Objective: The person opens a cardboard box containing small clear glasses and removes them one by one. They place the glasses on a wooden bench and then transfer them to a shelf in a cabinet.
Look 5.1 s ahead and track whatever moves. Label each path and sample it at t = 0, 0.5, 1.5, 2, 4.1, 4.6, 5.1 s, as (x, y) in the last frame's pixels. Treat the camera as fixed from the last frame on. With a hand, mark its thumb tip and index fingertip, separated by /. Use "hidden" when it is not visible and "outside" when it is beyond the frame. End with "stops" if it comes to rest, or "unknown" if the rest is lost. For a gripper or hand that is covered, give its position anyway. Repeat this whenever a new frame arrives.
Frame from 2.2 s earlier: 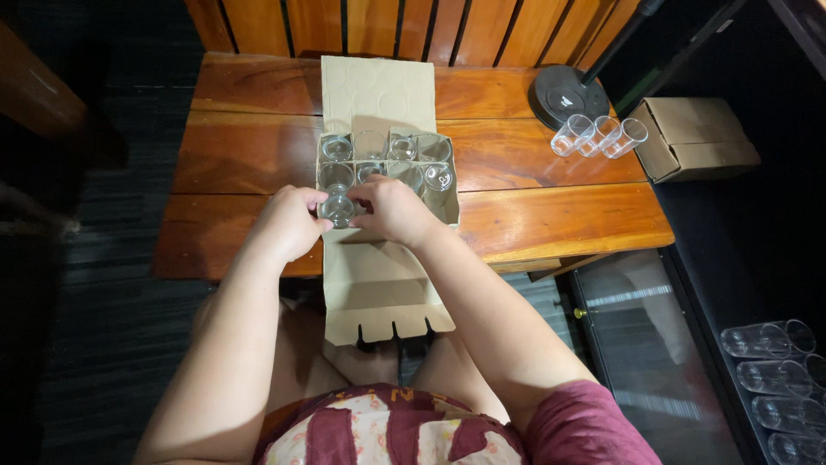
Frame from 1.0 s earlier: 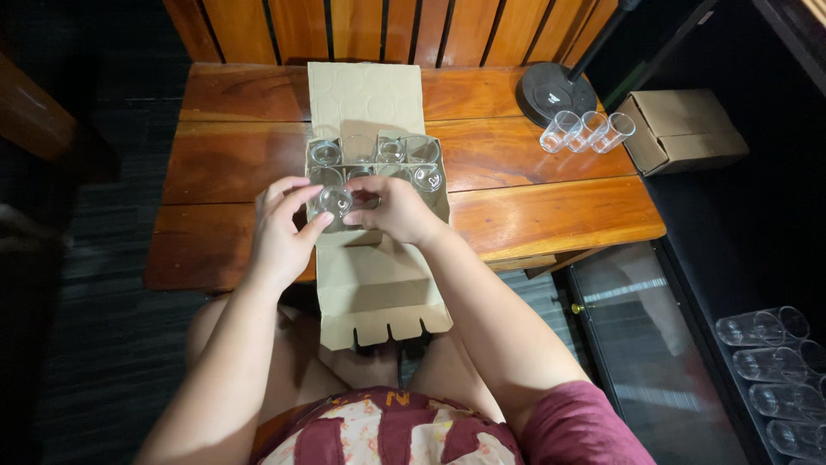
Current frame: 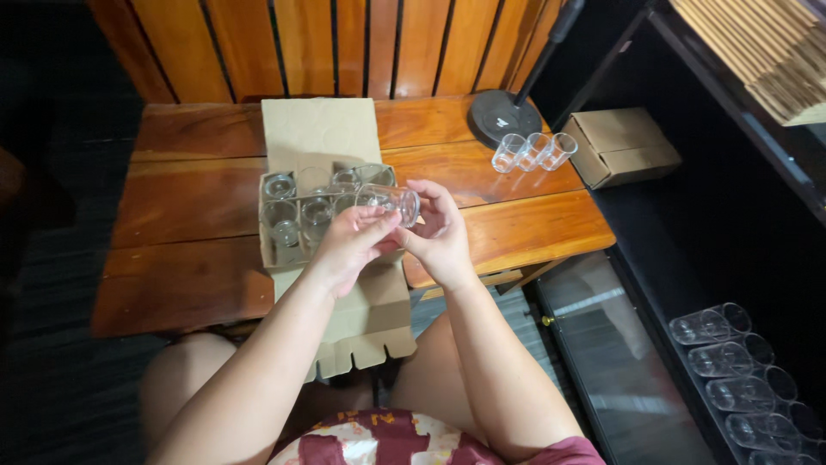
small clear glass: (388, 204) (446, 193) (481, 163) (479, 158) (481, 150) stops
left hand: (405, 210)/(393, 207) (453, 212)/(424, 183) (483, 183)/(471, 152) (487, 176)/(473, 147) unknown
right hand: (386, 229)/(411, 182) (433, 219)/(461, 188) (473, 178)/(491, 161) (478, 170)/(487, 158) (385, 203)/(394, 195) (375, 218)/(389, 189) (375, 221)/(392, 191)

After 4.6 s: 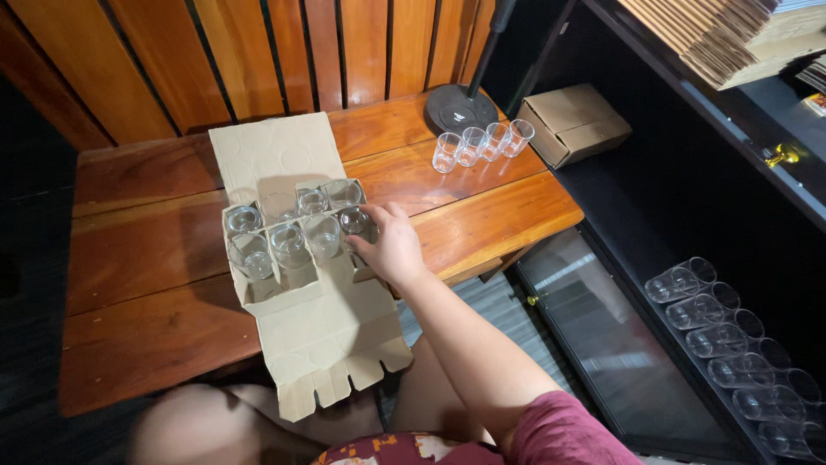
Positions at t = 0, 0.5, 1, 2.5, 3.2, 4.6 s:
small clear glass: (355, 222) (357, 224) (355, 223) (364, 215) (426, 195) (530, 167)
right hand: (352, 240)/(362, 208) (353, 243)/(365, 209) (354, 245)/(365, 210) (355, 234)/(373, 204) (419, 212)/(453, 179) (517, 177)/(540, 161)

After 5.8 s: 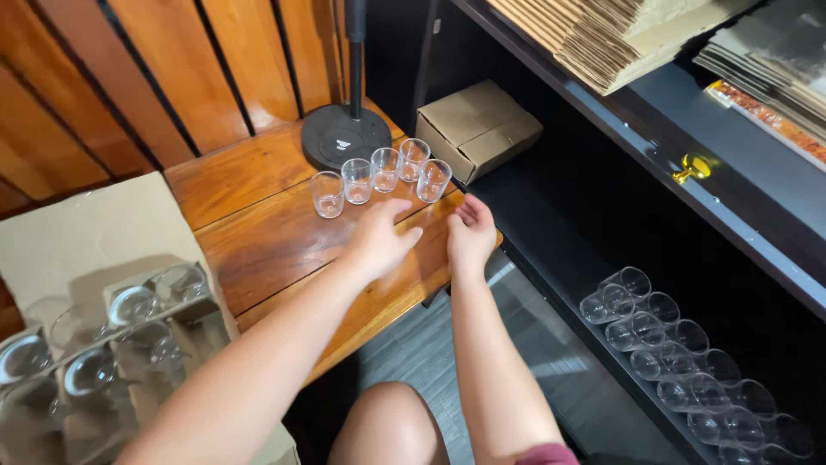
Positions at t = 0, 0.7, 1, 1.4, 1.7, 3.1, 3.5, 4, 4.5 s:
small clear glass: (155, 353) (155, 353) (154, 344) (166, 333) (162, 335) (160, 336) (164, 332) (159, 313) (319, 257)
left hand: (417, 230)/(408, 204) (96, 397)/(73, 367) (133, 380)/(108, 347) (153, 362)/(126, 328) (153, 363)/(121, 332) (151, 367)/(118, 336) (153, 364)/(120, 333) (163, 350)/(115, 304) (327, 281)/(299, 236)
right hand: (451, 219)/(465, 196) (226, 321)/(217, 303) (174, 369)/(168, 324) (170, 361)/(170, 315) (165, 363)/(165, 316) (163, 364)/(166, 318) (168, 359)/(177, 310) (159, 339)/(184, 286) (309, 285)/(343, 236)

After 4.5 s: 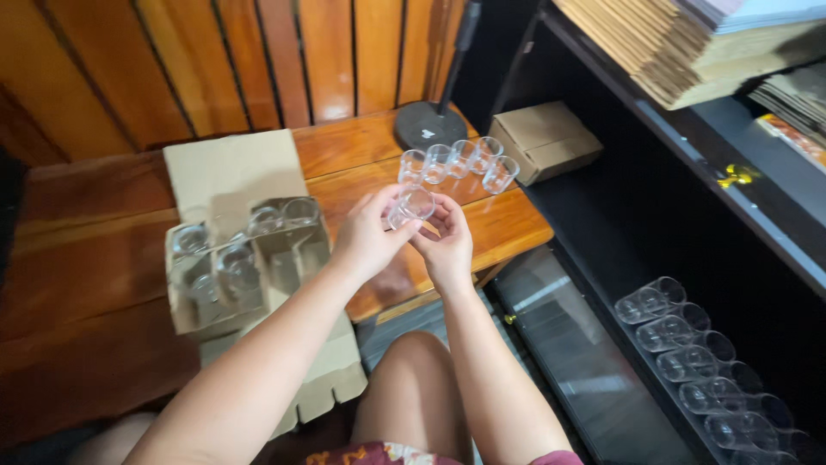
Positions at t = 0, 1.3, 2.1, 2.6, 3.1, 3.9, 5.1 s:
small clear glass: (412, 208) (475, 178) stops
left hand: (417, 225)/(404, 186) (477, 200)/(463, 177) (471, 200)/(456, 176) (368, 200)/(365, 183) (209, 283)/(199, 264) (223, 278)/(218, 253) (226, 272)/(220, 249)
right hand: (400, 228)/(432, 196) (465, 190)/(488, 178) (474, 194)/(492, 187) (424, 195)/(434, 188) (290, 249)/(292, 238) (242, 279)/(251, 248) (241, 275)/(248, 242)

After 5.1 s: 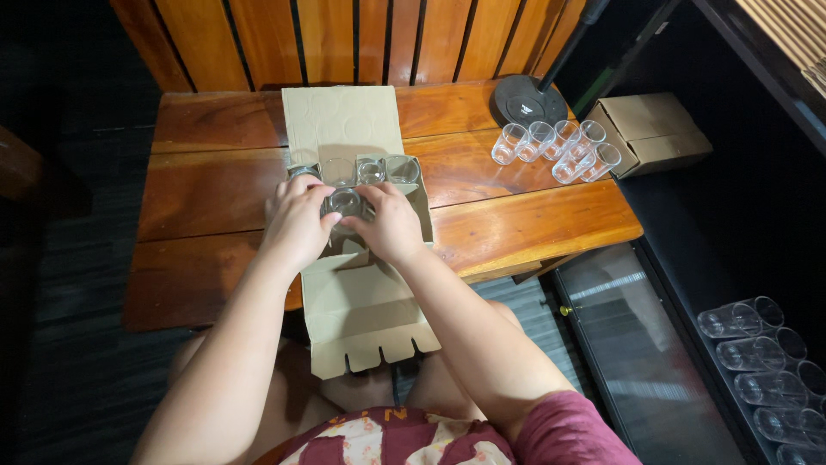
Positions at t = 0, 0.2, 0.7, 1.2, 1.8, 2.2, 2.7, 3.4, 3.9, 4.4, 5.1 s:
small clear glass: (343, 205) (347, 197) (376, 188) (391, 190) (445, 195) (496, 197) (543, 175) (548, 163) stops
left hand: (334, 217)/(330, 194) (342, 207)/(335, 183) (373, 201)/(359, 176) (385, 188)/(375, 187) (449, 204)/(428, 187) (509, 209)/(486, 182) (546, 196)/(530, 171) (548, 185)/(530, 162) (549, 186)/(529, 163) (487, 206)/(479, 186) (281, 227)/(264, 203)
right hand: (347, 221)/(356, 192) (347, 217)/(359, 183) (367, 209)/(384, 163) (388, 208)/(419, 174) (439, 221)/(469, 190) (493, 213)/(519, 195) (538, 186)/(561, 177) (540, 178)/(561, 171) (542, 178)/(565, 175) (512, 186)/(529, 181) (342, 222)/(348, 204)

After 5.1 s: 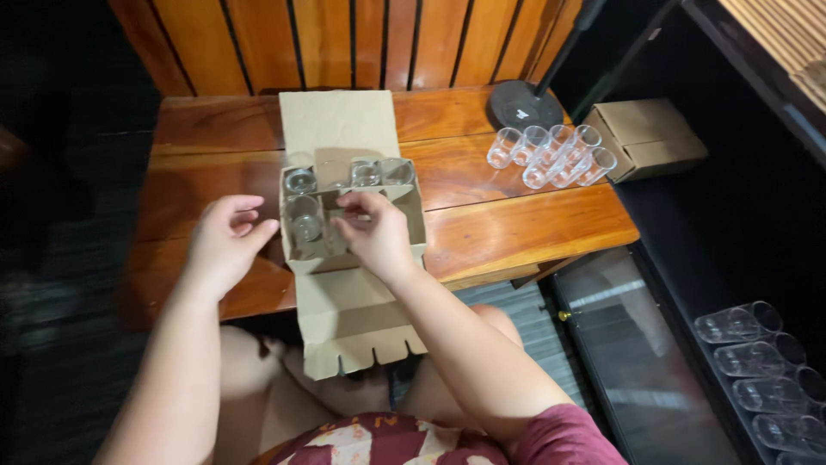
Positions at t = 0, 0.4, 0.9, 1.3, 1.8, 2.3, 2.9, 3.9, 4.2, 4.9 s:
small clear glass: (305, 220) (301, 215) (302, 213) (304, 213) (303, 213) (304, 213) (312, 201) (486, 192) (510, 181) (518, 168)
left hand: (276, 225)/(259, 201) (282, 227)/(274, 199) (288, 227)/(283, 198) (290, 227)/(285, 201) (291, 227)/(284, 198) (297, 230)/(286, 198) (314, 225)/(292, 187) (489, 208)/(484, 171) (513, 198)/(505, 164) (518, 191)/(504, 165)
right hand: (336, 220)/(342, 202) (307, 231)/(311, 194) (300, 234)/(314, 196) (301, 235)/(315, 197) (306, 237)/(318, 201) (307, 236)/(317, 204) (315, 226)/(327, 185) (478, 207)/(507, 179) (502, 196)/(533, 173) (503, 184)/(530, 172)

